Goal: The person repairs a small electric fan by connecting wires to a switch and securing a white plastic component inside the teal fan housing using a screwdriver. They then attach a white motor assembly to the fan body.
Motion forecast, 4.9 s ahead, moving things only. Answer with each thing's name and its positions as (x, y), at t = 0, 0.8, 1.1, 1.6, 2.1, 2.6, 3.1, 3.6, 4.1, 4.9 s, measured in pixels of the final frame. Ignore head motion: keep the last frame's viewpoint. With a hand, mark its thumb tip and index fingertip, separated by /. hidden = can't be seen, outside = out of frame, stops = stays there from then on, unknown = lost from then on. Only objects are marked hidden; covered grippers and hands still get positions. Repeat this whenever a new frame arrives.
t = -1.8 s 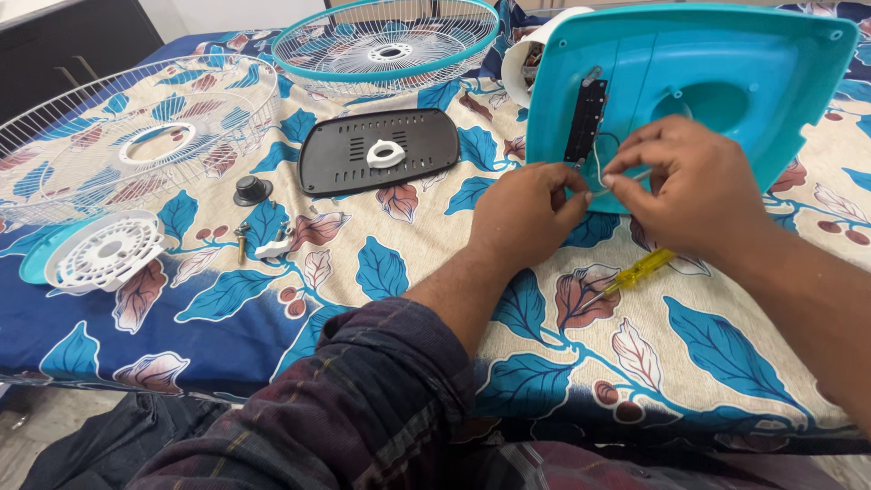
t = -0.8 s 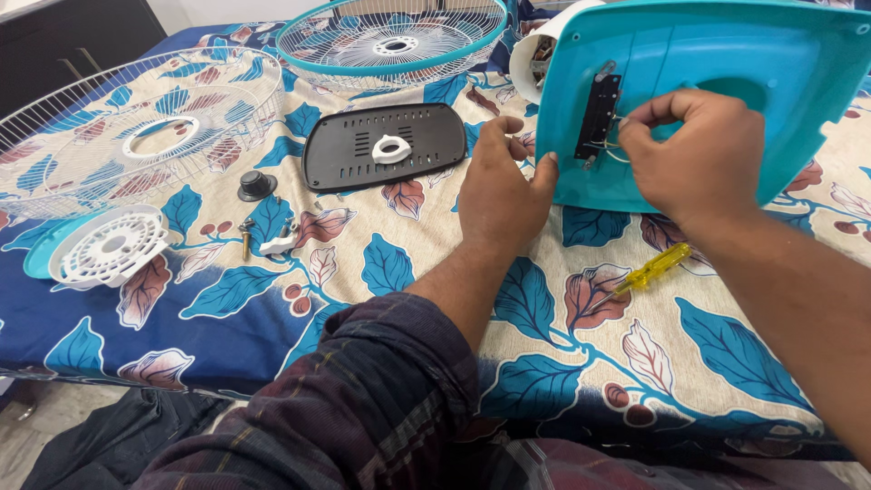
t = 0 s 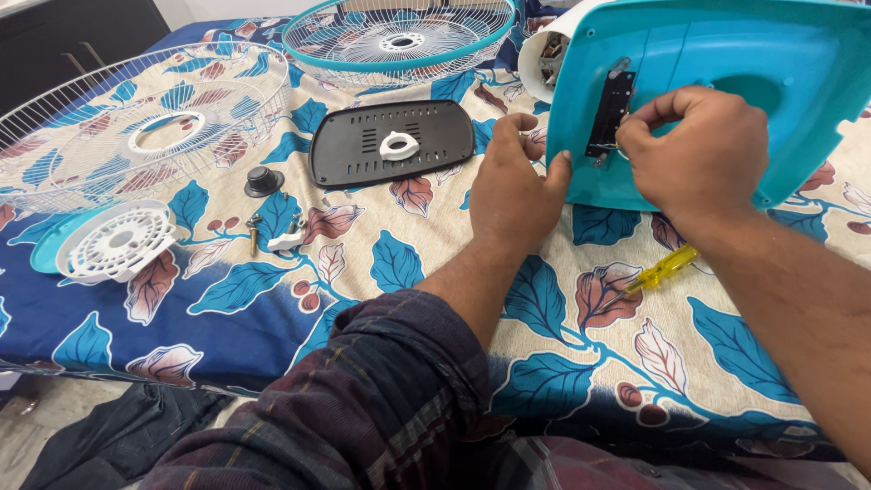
white cable with thin coloured wires: (619, 147) (621, 150) (624, 160) (623, 170) (620, 182) (621, 185) (618, 180) (611, 177) (618, 177) (627, 162)
left hand: (565, 158)/(527, 123) (565, 160)/(528, 124) (595, 173)/(572, 147) (571, 162)/(560, 139) (612, 184)/(613, 146) (588, 160)/(585, 163) (607, 170)/(596, 177) (607, 186)/(591, 196) (628, 243)/(602, 242) (610, 236)/(592, 227)
right hand: (629, 122)/(640, 122) (626, 125)/(638, 127) (624, 177)/(642, 167) (629, 147)/(637, 148) (613, 187)/(624, 169) (633, 193)/(652, 127) (633, 186)/(627, 163) (623, 196)/(610, 182) (637, 180)/(630, 173) (642, 147)/(642, 139)

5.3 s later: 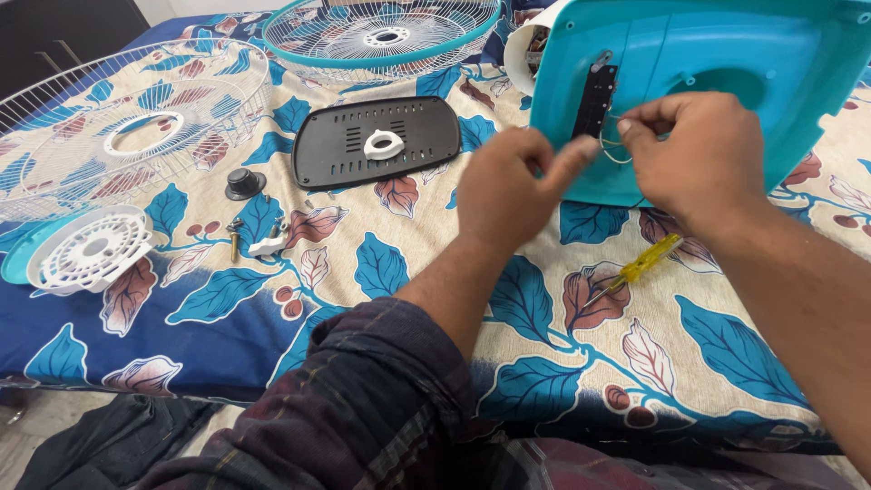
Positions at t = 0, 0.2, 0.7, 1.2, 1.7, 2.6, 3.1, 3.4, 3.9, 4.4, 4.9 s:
white cable with thin coloured wires: (614, 151) (605, 160) (599, 162) (597, 161) (598, 160) stops
left hand: (590, 159)/(541, 179) (536, 136)/(513, 138) (542, 150)/(521, 149) (546, 153)/(522, 151) stops
right hand: (619, 127)/(626, 120) (604, 137)/(618, 135) (600, 127)/(612, 135) (593, 132)/(609, 134) (592, 132)/(608, 130) (596, 127)/(624, 105) (600, 129)/(631, 104) (598, 132)/(609, 109) (597, 134)/(605, 126) (600, 135)/(623, 105) (601, 132)/(615, 117)

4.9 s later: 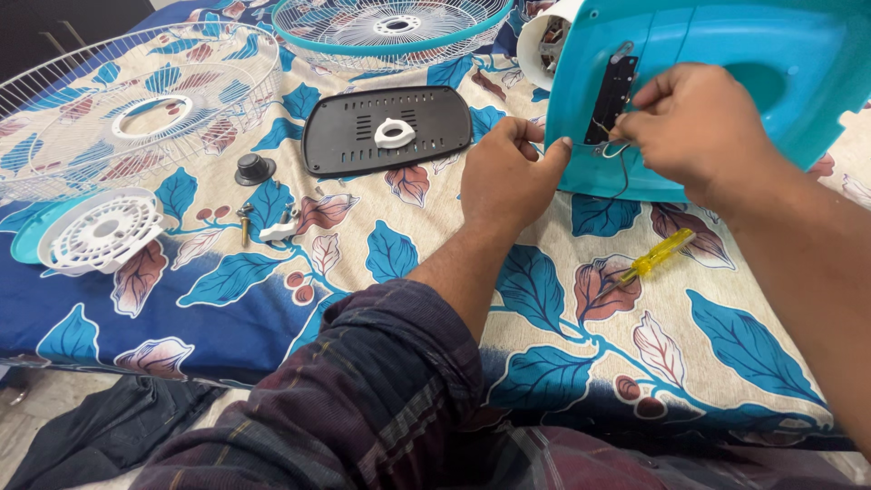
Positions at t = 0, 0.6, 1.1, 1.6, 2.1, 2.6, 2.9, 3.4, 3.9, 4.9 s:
white cable with thin coloured wires: (615, 147) (620, 156) (620, 150) (614, 146) (613, 151) (621, 154) (634, 171) (625, 169) (636, 176) (626, 178)
left hand: (567, 145)/(540, 142) (568, 145)/(540, 142) (566, 147)/(539, 144) (567, 145)/(539, 142) (566, 147)/(537, 145) (565, 146)/(538, 143) (565, 147)/(538, 141) (610, 162)/(602, 140) (616, 179)/(614, 171) (615, 146)/(592, 185)
right hand: (619, 123)/(633, 109) (627, 142)/(635, 125) (625, 124)/(634, 116) (614, 124)/(619, 108) (612, 128)/(618, 117) (620, 131)/(625, 123) (644, 121)/(630, 109) (642, 174)/(654, 155) (639, 194)/(641, 169) (625, 190)/(634, 178)

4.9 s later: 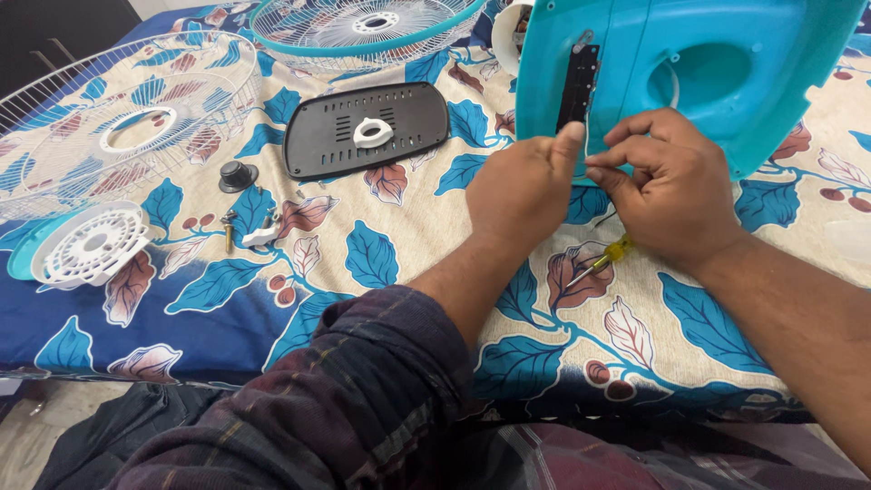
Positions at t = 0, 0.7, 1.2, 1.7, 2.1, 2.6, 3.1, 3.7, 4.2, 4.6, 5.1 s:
white cable with thin coloured wires: (589, 163) (586, 152) (585, 154) (591, 141) (590, 144) (591, 143) (591, 142) stops
left hand: (576, 132)/(560, 172) (577, 144)/(572, 150) (573, 128)/(560, 162) (513, 98)/(506, 151) (518, 101)/(508, 154) stops
right hand: (589, 175)/(596, 163) (592, 166)/(594, 150) (597, 158)/(598, 150) (593, 124)/(600, 119) (590, 121)/(597, 121) (594, 115)/(596, 118) (595, 114)/(598, 119) (595, 117)/(606, 106) (593, 117)/(613, 111) (595, 110)/(613, 106) (595, 108)/(623, 100)

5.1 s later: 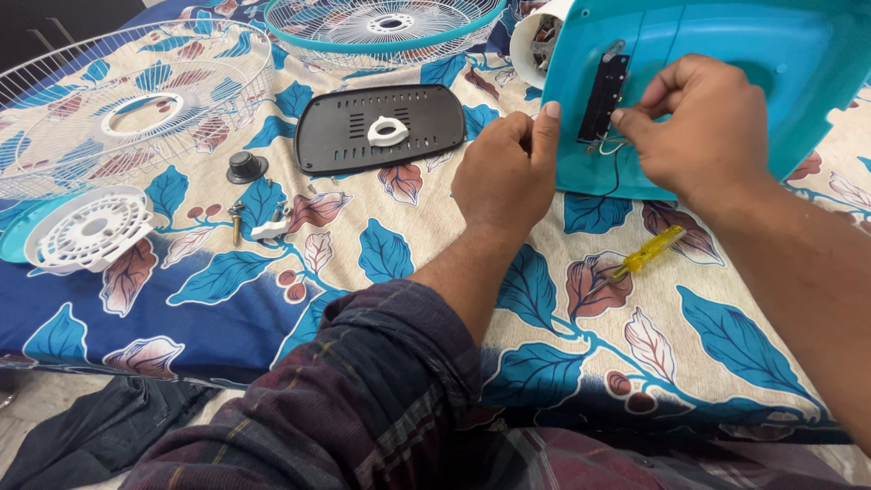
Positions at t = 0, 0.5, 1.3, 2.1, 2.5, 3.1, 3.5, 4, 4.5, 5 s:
left hand: (551, 108)/(536, 157) (552, 107)/(535, 157) (551, 108)/(534, 157) (590, 173)/(577, 158) (584, 166)/(566, 138) (579, 162)/(570, 161) (581, 159)/(574, 156) (580, 156)/(574, 152) (604, 140)/(586, 99) (595, 143)/(585, 146)
right hand: (620, 117)/(649, 111) (616, 125)/(628, 102) (620, 123)/(630, 118) (654, 143)/(662, 128) (624, 181)/(628, 136) (621, 164)/(631, 138) (636, 140)/(642, 125) (622, 112)/(628, 100) (611, 138)/(620, 125) (607, 150)/(613, 147)

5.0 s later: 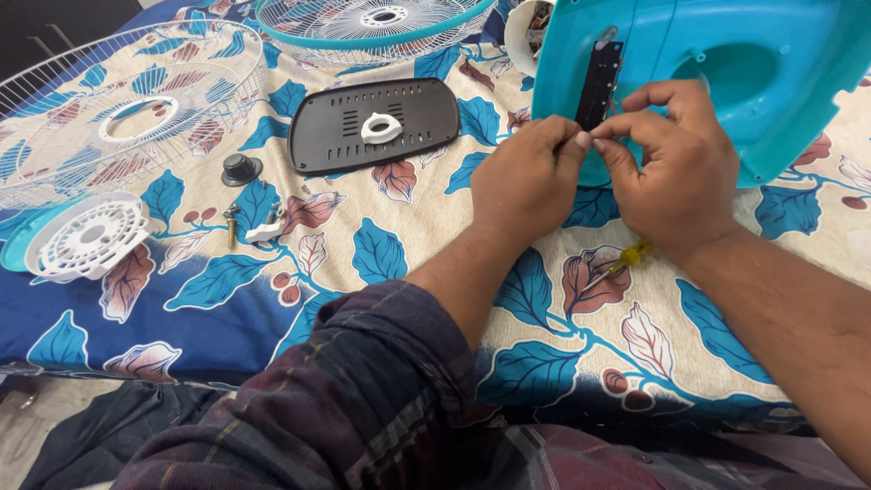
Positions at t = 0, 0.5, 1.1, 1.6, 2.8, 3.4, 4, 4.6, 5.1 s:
white cable with thin coloured wires: (593, 140) (603, 135) (597, 138) (595, 136) (612, 139) stops
left hand: (585, 136)/(576, 139) (595, 143)/(572, 129) (585, 130)/(572, 147) (587, 135)/(577, 140) (562, 117)/(550, 129) (560, 118)/(550, 132) (560, 119)/(550, 132) (560, 119)/(549, 132) (565, 123)/(553, 133)
right hand: (598, 143)/(604, 140) (599, 144)/(608, 141) (594, 143)/(606, 140) (593, 141)/(603, 134) (613, 104)/(623, 122) (619, 98)/(624, 113) (618, 97)/(623, 110) (606, 102)/(627, 104) (604, 103)/(633, 92)

